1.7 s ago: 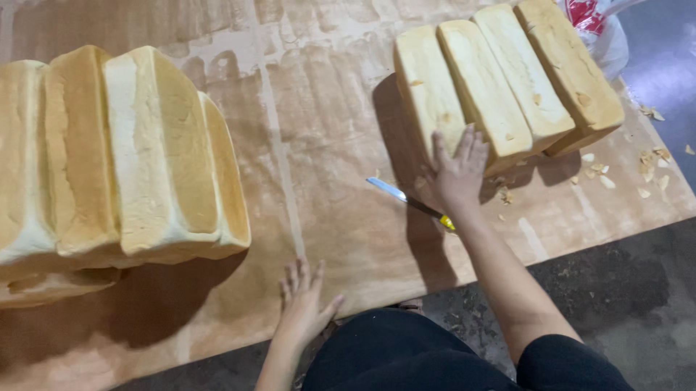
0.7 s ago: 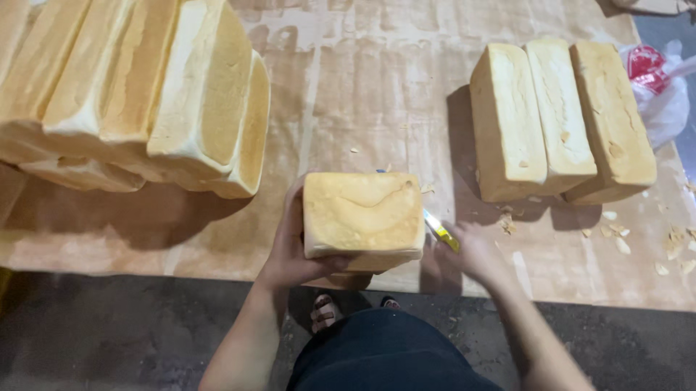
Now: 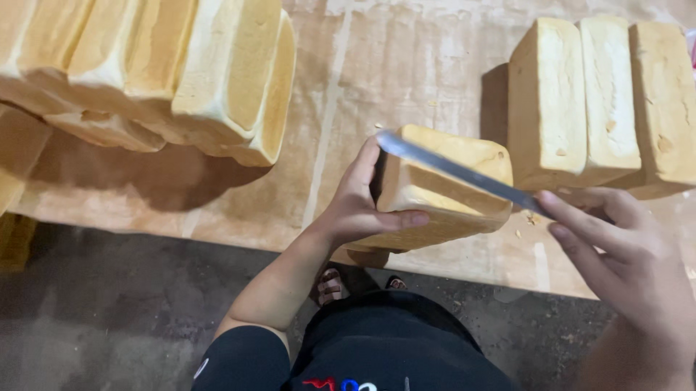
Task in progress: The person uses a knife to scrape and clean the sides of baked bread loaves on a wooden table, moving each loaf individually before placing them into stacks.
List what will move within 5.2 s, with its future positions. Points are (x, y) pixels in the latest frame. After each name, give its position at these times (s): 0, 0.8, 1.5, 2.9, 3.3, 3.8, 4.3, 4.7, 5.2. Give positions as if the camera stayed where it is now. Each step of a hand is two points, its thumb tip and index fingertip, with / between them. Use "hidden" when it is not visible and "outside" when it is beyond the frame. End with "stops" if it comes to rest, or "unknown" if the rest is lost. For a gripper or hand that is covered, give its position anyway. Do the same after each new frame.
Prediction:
rectangular bread loaf: (446, 190) (439, 191) (414, 194) (413, 176) (452, 201) (447, 201) (435, 194) (429, 186) (371, 194)
long knife with yellow-green handle: (511, 195) (546, 186) (561, 208) (540, 148) (469, 200) (514, 208) (530, 228) (574, 185) (491, 210)
left hand: (426, 224)/(407, 135) (418, 230)/(393, 136) (397, 234)/(370, 145) (404, 223)/(398, 118) (427, 254)/(425, 158) (423, 255)/(411, 150) (410, 245)/(400, 150) (401, 207)/(412, 128) (419, 269)/(427, 251)
right hand: (560, 226)/(557, 197) (571, 219)/(567, 186) (557, 255)/(571, 231) (539, 192)/(543, 170) (528, 228)/(514, 196) (567, 240)/(563, 214) (568, 263)/(564, 239) (573, 241)/(568, 222) (502, 237)/(495, 225)

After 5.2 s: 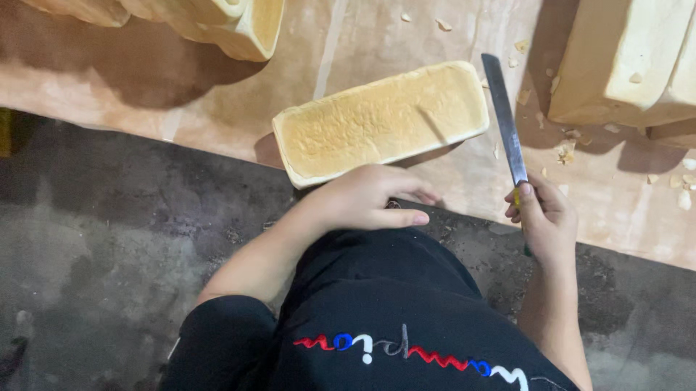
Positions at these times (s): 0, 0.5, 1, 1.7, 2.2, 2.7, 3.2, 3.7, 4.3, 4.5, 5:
rectangular bread loaf: (381, 124) (381, 124) (400, 108) (376, 120) (380, 112) (379, 126) (373, 129) (368, 90) (362, 95) (348, 76) outside
long knife with yellow-green handle: (513, 152) (528, 128) (532, 129) (486, 114) (497, 104) (528, 107) (506, 102) (535, 100) (499, 79) (491, 142) (491, 142)
left hand: (430, 227)/(441, 204) (337, 375)/(388, 308) (331, 177)/(301, 96) (354, 176)/(333, 134) (314, 174)/(287, 102) (386, 211)/(394, 162) (361, 208)/(373, 163) (311, 150)/(264, 96) (319, 174)/(262, 102) (313, 159)/(255, 107) (290, 58)/(279, 55)
right hand: (523, 188)/(517, 173) (503, 155)/(511, 128) (498, 123)/(499, 114) (494, 149)/(499, 119) (482, 127)/(488, 108) (513, 120)/(508, 106) (511, 140)/(510, 118) (519, 122)/(516, 107) (498, 97)/(493, 80) outside (303, 23)/outside

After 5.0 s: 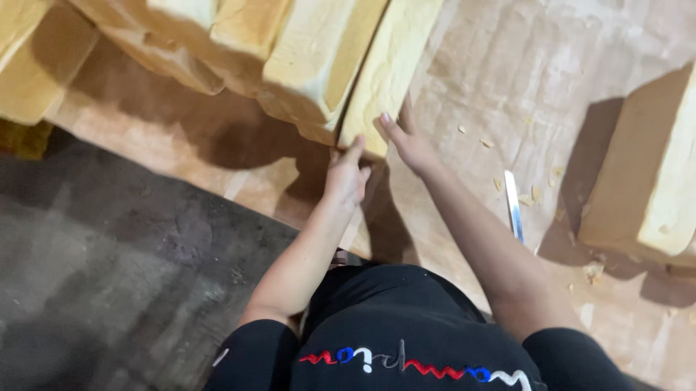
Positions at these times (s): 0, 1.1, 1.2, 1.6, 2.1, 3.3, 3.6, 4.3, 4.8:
rectangular bread loaf: (391, 67) (440, 128) stops
rectangular bread loaf: (647, 168) outside outside (632, 368) (605, 364) outside outside outside (611, 377)
long knife with yellow-green handle: (517, 226) (517, 226) (517, 226) (517, 226) (517, 226) (564, 291) (544, 272) (580, 303) (641, 289)
left hand: (363, 138)/(350, 129) (440, 266)/(451, 220) (451, 269)/(459, 211) (486, 322)/(531, 243) (492, 352)/(531, 247) (528, 375)/(565, 276) (535, 381)/(578, 283) (511, 372)/(550, 273) (507, 365)/(544, 270)

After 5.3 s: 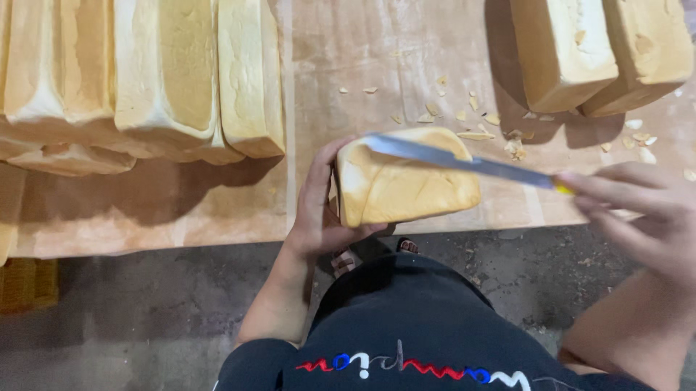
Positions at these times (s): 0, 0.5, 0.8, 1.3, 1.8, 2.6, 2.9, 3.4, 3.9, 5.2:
rectangular bread loaf: (407, 177) (396, 166) (399, 170) (405, 173) (412, 171) (402, 138) (378, 142) (373, 140) (402, 150) (372, 144)
long knife with yellow-green handle: (511, 174) (502, 216) (612, 161) (557, 193) (474, 132) (517, 55) (436, 113) (415, 110) (388, 171) (438, 164)
left hand: (386, 230)/(348, 140) (378, 213)/(338, 132) (379, 218)/(337, 132) (382, 222)/(345, 138) (390, 225)/(357, 136) (358, 207)/(339, 142) (344, 153)/(325, 130) (374, 201)/(303, 109) (396, 215)/(348, 113) (360, 210)/(317, 117)
right hand: (580, 209)/(561, 183) (573, 251)/(557, 218) (626, 228)/(623, 196) (645, 227)/(624, 221) (537, 172)/(534, 128) (503, 86)/(507, 72) (418, 172)/(417, 138) (458, 160)/(459, 100) (478, 187)/(457, 159) (503, 193)/(494, 168)

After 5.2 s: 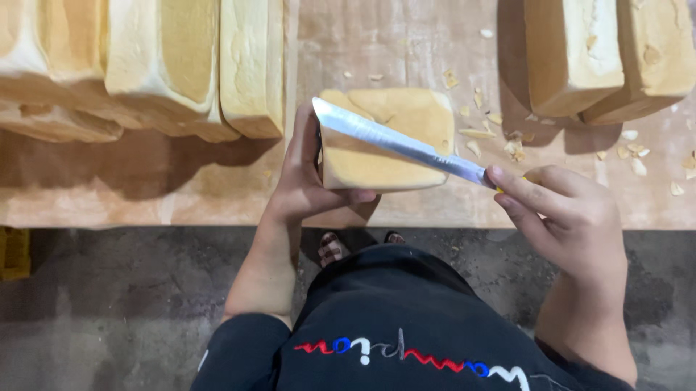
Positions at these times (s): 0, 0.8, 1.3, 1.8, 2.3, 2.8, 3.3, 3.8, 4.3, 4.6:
rectangular bread loaf: (387, 139) (349, 180) (352, 175) (368, 176) (363, 169) (362, 170) (369, 171) (371, 173) (379, 166) (360, 170)
long knife with yellow-green handle: (457, 166) (476, 96) (345, 142) (248, 210) (152, 335) (226, 226) (217, 200) (291, 224) (349, 165) (369, 185)
left hand: (370, 205)/(335, 105) (397, 180)/(393, 140) (300, 244)/(254, 185) (318, 243)/(274, 192) (282, 206)/(264, 196) (310, 226)/(269, 193) (350, 188)/(321, 156) (345, 182)/(314, 156) (289, 235)/(254, 204) (312, 236)/(251, 183)
right hand: (510, 202)/(505, 177) (448, 128)/(453, 115) (450, 185)/(442, 176) (382, 219)/(365, 201) (364, 207)/(351, 193) (442, 175)/(437, 158) (424, 187)/(416, 169) (425, 186)/(417, 167) (474, 166)/(484, 141) (439, 160)/(450, 143)

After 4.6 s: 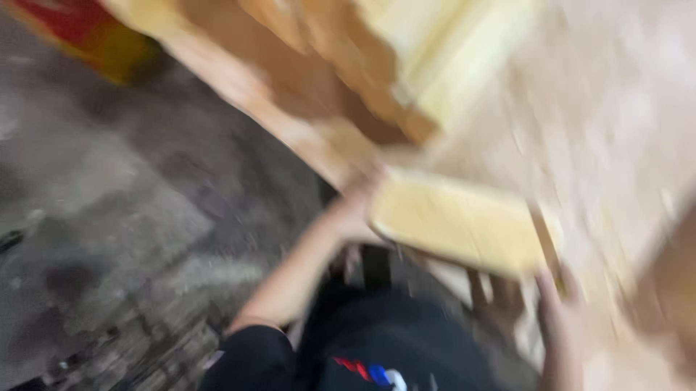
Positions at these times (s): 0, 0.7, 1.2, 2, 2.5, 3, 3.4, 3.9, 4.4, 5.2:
rectangular bread loaf: (465, 223) (493, 225) (469, 230) (471, 238) (496, 226) (496, 206) (471, 228) (461, 223) (465, 236) (471, 222)
long knife with yellow-green handle: (557, 277) (585, 276) (611, 275) (604, 306) (563, 277) stops
left hand: (394, 244)/(388, 164) (415, 226)/(400, 176) (430, 291)/(449, 242) (436, 280)/(453, 255) (422, 238)/(424, 179) (411, 236)/(401, 183) (398, 252)/(381, 186) (389, 203)/(381, 197) (390, 220)/(378, 196) (397, 247)/(383, 195)
right hand: (541, 272)/(559, 265) (599, 256)/(603, 242) (617, 300)/(606, 280) (592, 312)/(570, 292) (493, 198)/(500, 191) (527, 220)/(530, 207) (578, 253)/(576, 238) (570, 239)/(568, 236) (415, 267)/(413, 232) (593, 236)/(574, 224)

